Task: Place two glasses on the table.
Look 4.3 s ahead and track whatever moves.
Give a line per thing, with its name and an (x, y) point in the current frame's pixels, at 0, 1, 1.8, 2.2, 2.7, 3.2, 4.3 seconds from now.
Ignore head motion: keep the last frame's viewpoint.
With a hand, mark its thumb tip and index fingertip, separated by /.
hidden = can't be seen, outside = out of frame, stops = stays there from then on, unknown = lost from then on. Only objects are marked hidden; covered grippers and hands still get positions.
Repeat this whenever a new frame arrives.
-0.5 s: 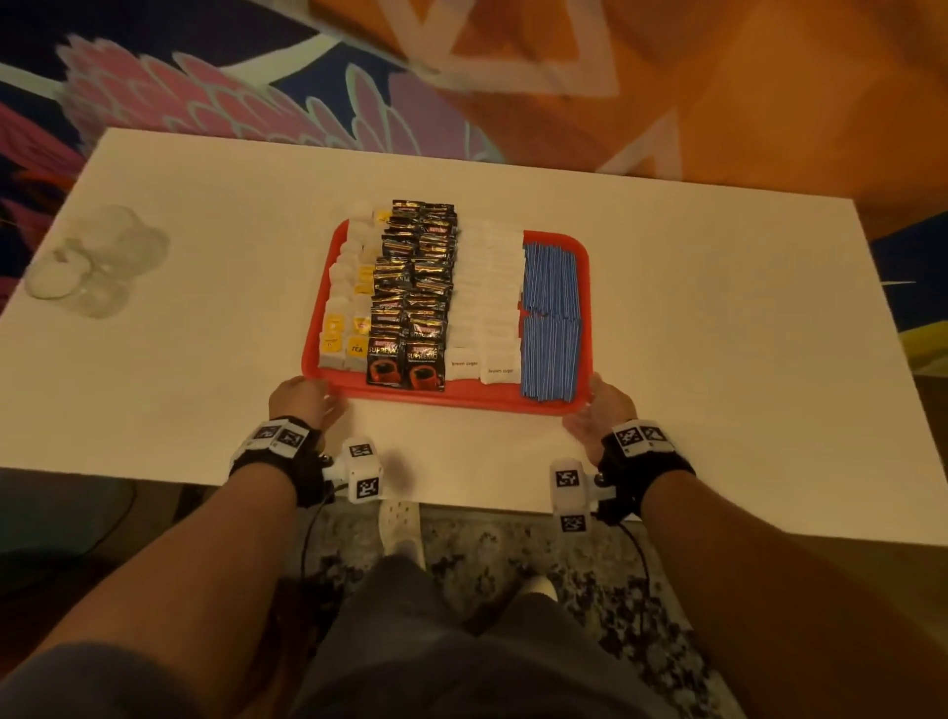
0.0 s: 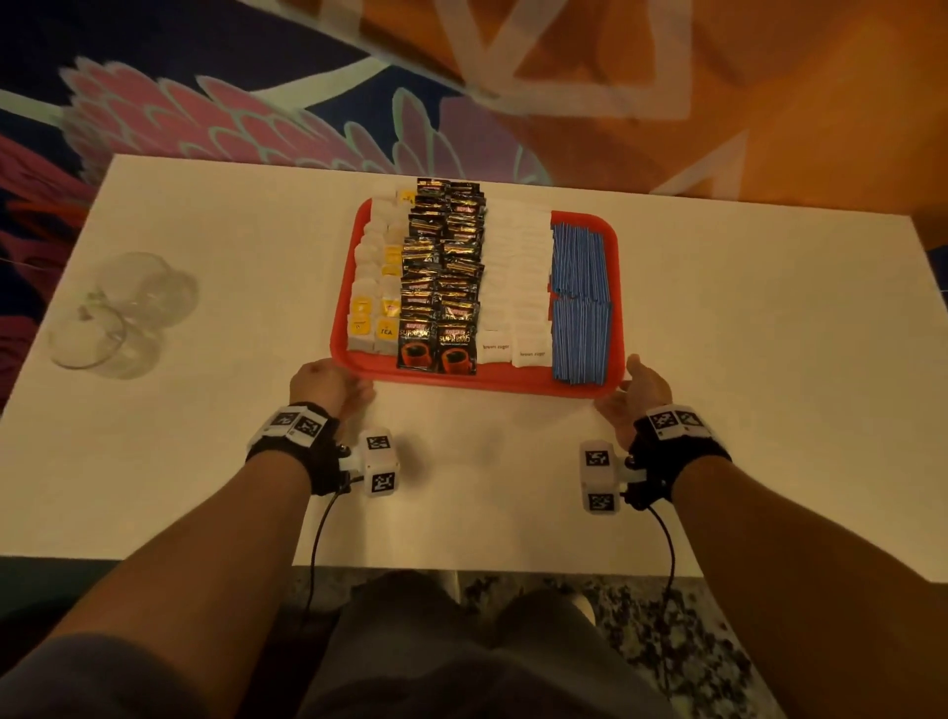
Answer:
red tray of sachets: (477, 292) (474, 248) stops
clear glass cup: (89, 336) (89, 336) (89, 336) (89, 336) (94, 348) (79, 354) (64, 365)
clear glass cup: (135, 286) (135, 286) (135, 286) (135, 286) (137, 291) (132, 297) (118, 304)
left hand: (352, 374)/(355, 366) (355, 351)/(338, 334) (103, 418)/(109, 414) (94, 387)/(71, 344) (106, 390)/(78, 370) (81, 382)/(54, 360) (107, 403)/(124, 404)
right hand: (626, 357)/(611, 370) (611, 339)/(604, 345) (274, 306)/(267, 312) (175, 261)/(173, 267) (183, 271)/(174, 289) (179, 282)/(171, 294) (160, 332)/(152, 341)

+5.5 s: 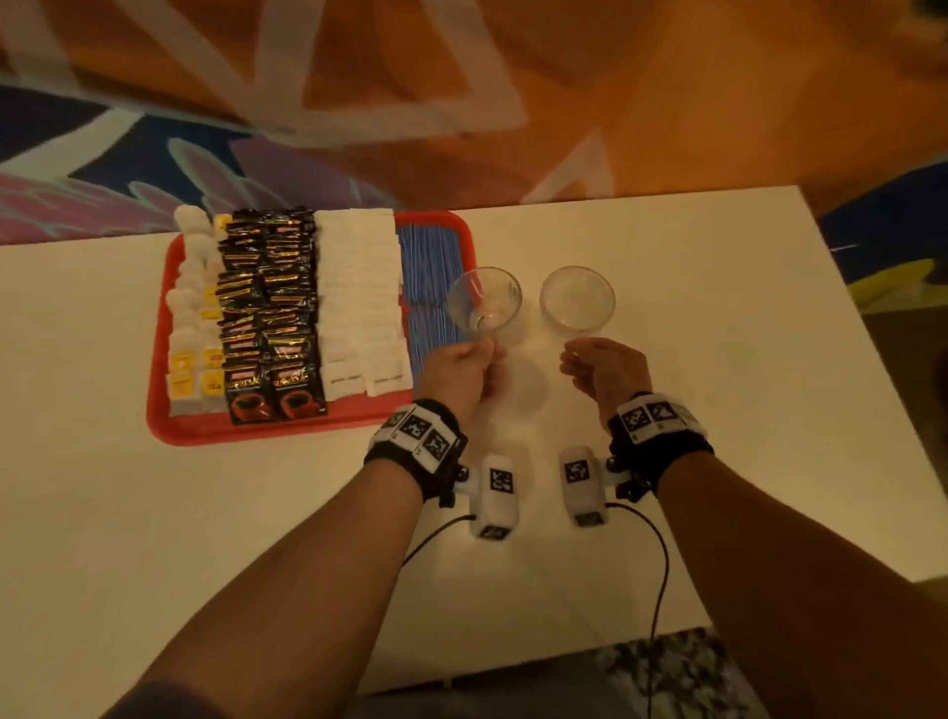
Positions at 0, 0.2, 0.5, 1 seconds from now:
clear glass cup: (484, 301) (510, 297) (520, 291) (519, 284)
clear glass cup: (578, 299) (594, 294) (588, 289) (588, 282)
left hand: (487, 342)/(504, 356) (514, 338)/(531, 350) (522, 333)/(541, 342) (524, 322)/(521, 329)
right hand: (573, 348)/(566, 350) (589, 340)/(582, 342) (587, 334)/(580, 335) (585, 326)/(584, 326)

